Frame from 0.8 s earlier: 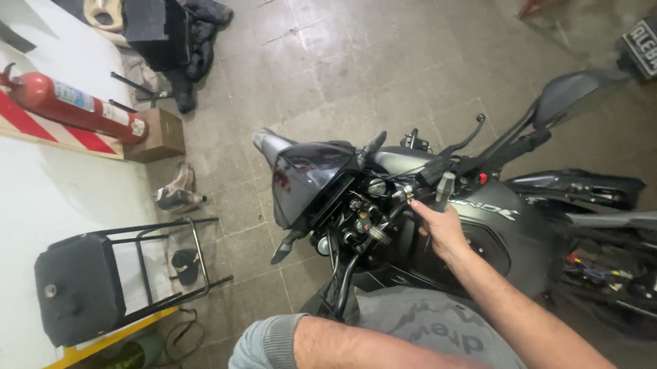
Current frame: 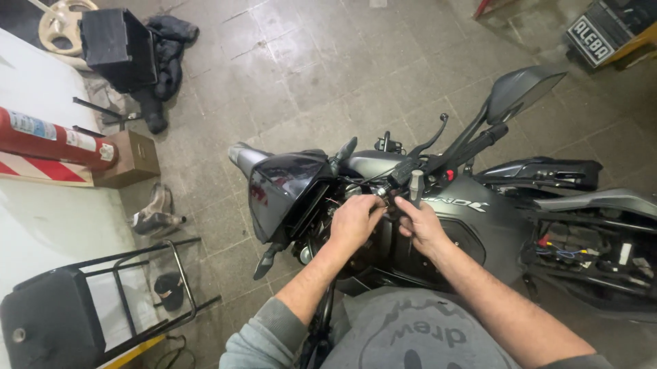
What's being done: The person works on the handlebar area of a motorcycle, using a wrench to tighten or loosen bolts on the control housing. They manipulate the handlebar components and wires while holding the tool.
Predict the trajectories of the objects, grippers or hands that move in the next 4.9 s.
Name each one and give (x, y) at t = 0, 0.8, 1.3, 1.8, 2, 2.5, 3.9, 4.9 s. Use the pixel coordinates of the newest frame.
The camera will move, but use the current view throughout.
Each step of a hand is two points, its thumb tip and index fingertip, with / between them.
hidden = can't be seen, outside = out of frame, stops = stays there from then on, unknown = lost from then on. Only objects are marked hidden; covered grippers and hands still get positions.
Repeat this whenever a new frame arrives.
left hand: (384, 211)/(379, 207) (394, 225)/(389, 220) outside unknown

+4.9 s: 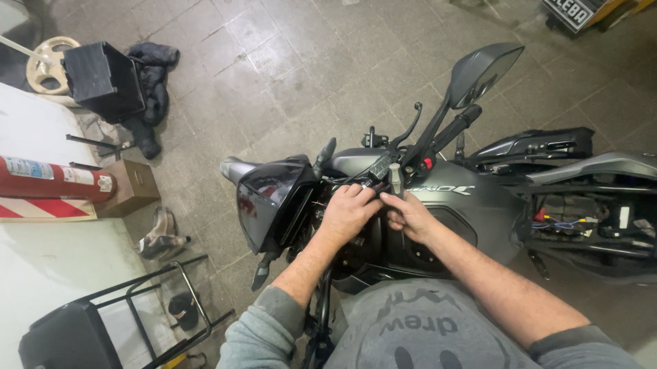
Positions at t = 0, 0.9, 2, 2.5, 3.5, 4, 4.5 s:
gray-handled screwdriver: (397, 197) (398, 198) (398, 198) (398, 196) (374, 184) (269, 158) (345, 217)
left hand: (373, 209)/(378, 203) (373, 206)/(374, 197) (374, 208)/(375, 199) (393, 190)/(380, 172) (350, 164)/(336, 153) (234, 192)/(221, 176) (322, 234)/(324, 216)

